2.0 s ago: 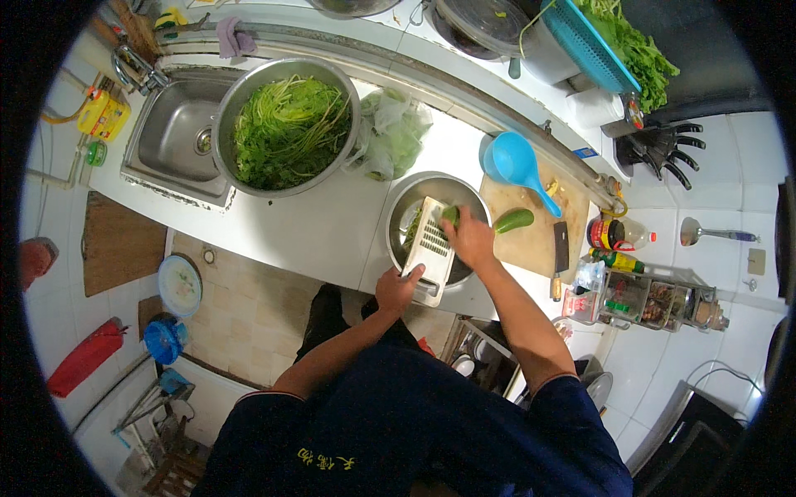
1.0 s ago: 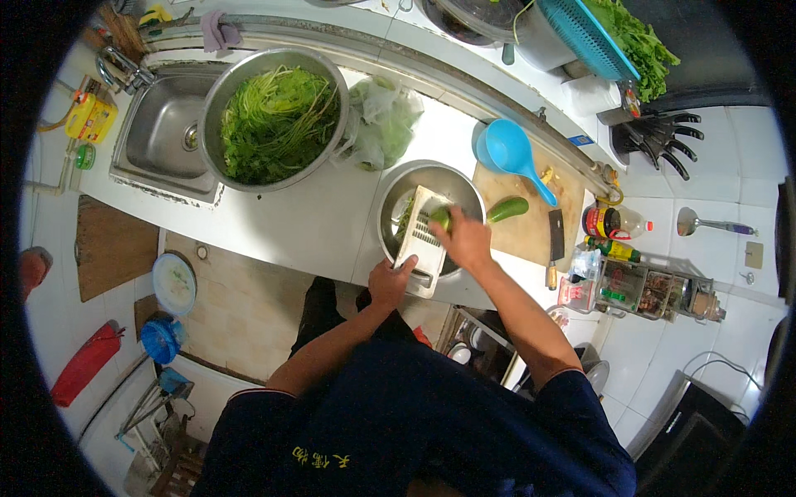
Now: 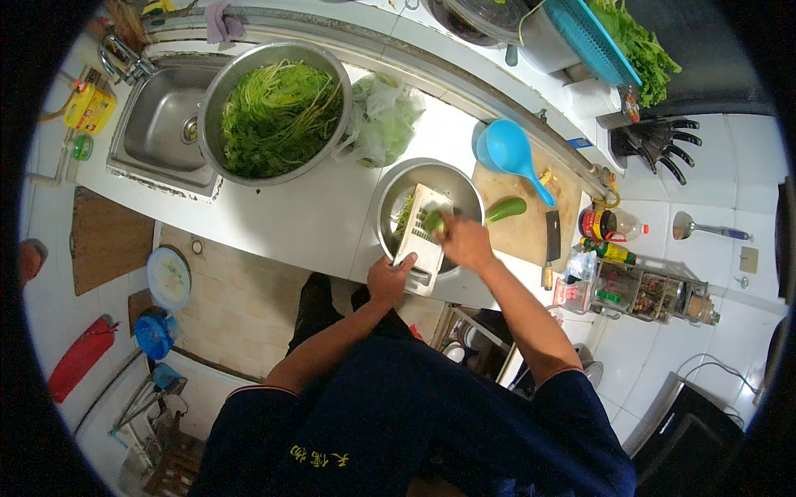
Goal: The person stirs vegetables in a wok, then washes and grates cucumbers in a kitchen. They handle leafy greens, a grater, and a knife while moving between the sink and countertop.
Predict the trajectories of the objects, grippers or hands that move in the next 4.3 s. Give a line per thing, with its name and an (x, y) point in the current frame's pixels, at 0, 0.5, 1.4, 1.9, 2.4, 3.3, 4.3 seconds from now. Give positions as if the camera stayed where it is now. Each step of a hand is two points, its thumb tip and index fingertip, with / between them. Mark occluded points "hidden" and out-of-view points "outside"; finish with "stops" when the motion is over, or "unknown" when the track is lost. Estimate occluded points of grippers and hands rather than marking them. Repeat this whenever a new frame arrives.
green cucumber piece: (434, 222) (434, 206) (429, 222) (443, 245) (442, 249) (446, 200) (436, 248)
right hand: (435, 235)/(444, 213) (434, 218)/(446, 204) (431, 233)/(440, 217) (458, 243)/(445, 247) (439, 261)/(457, 246) (441, 203)/(455, 202) (436, 258)/(450, 246)

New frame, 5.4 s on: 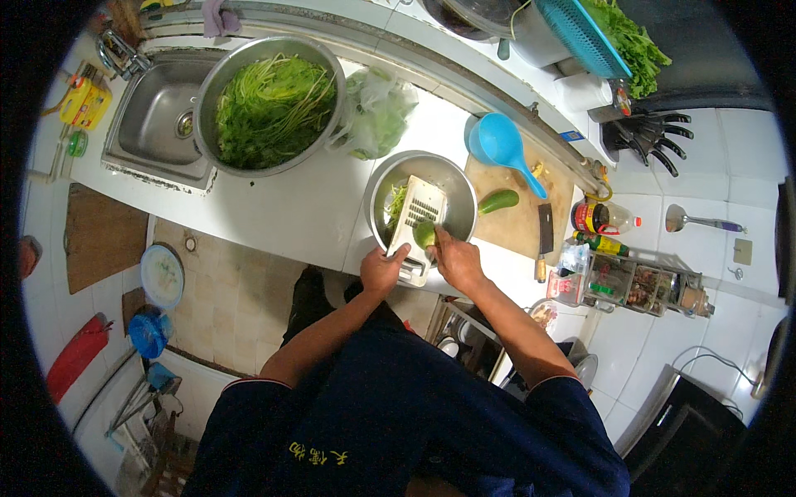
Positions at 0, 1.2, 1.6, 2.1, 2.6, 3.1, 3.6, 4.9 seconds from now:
green cucumber piece: (424, 232) (418, 231) (433, 196) (433, 225) (432, 215) (429, 237) (437, 223) (430, 212)
right hand: (431, 249)/(440, 227) (427, 245)/(432, 222) (437, 200)/(437, 199) (436, 231)/(444, 227) (426, 223)/(445, 214) (435, 236)/(441, 234) (450, 217)/(455, 220) (426, 220)/(441, 200)

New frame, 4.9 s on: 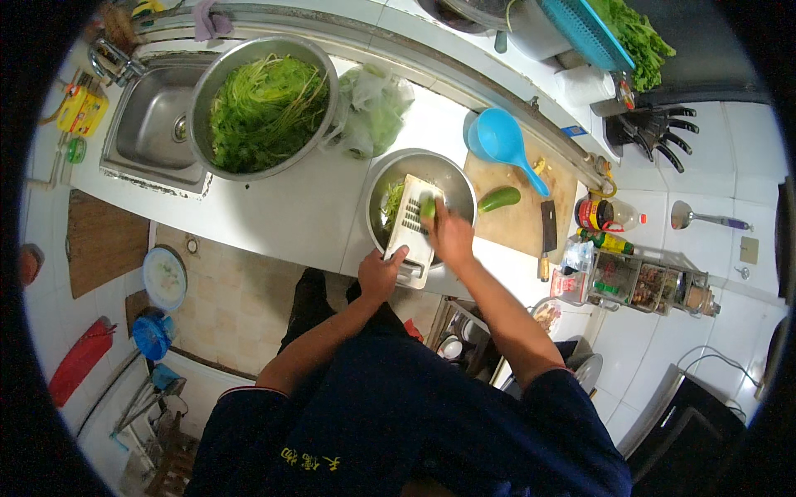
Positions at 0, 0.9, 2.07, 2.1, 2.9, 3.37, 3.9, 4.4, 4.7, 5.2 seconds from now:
green cucumber piece: (428, 211) (427, 214) (424, 209) (425, 203) (420, 217) (422, 211) (425, 201) (420, 239) (423, 215) (420, 240)
right hand: (424, 220)/(439, 198) (425, 224)/(438, 206) (428, 220)/(433, 204) (429, 214)/(435, 201) (426, 228)/(430, 207) (427, 221)/(428, 204) (427, 208)/(431, 200) (426, 252)/(427, 231) (430, 217)/(430, 208) (425, 252)/(426, 234)

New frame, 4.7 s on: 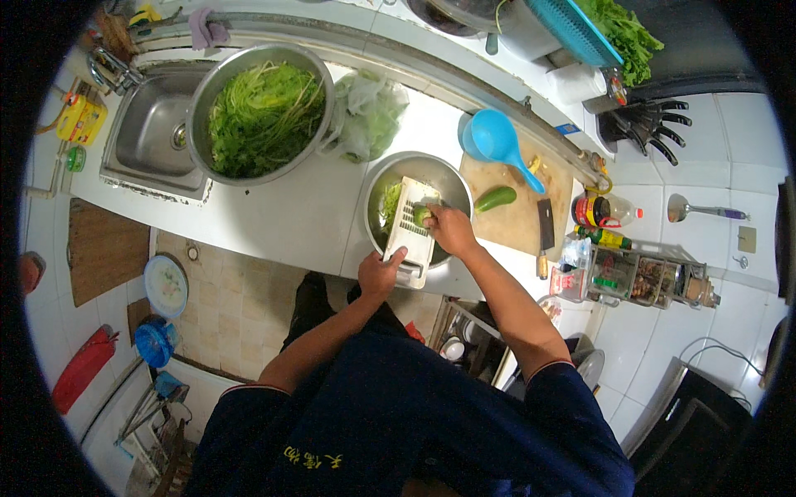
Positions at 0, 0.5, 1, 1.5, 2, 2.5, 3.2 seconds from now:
green cucumber piece: (422, 216) (419, 241) (427, 193) (417, 234) (426, 196) (417, 237) (416, 226)
right hand: (428, 218)/(428, 209) (424, 252)/(425, 235) (430, 197)/(433, 192) (423, 246)/(426, 235) (430, 197)/(433, 193) (423, 244)/(424, 233) (423, 230)/(426, 224)

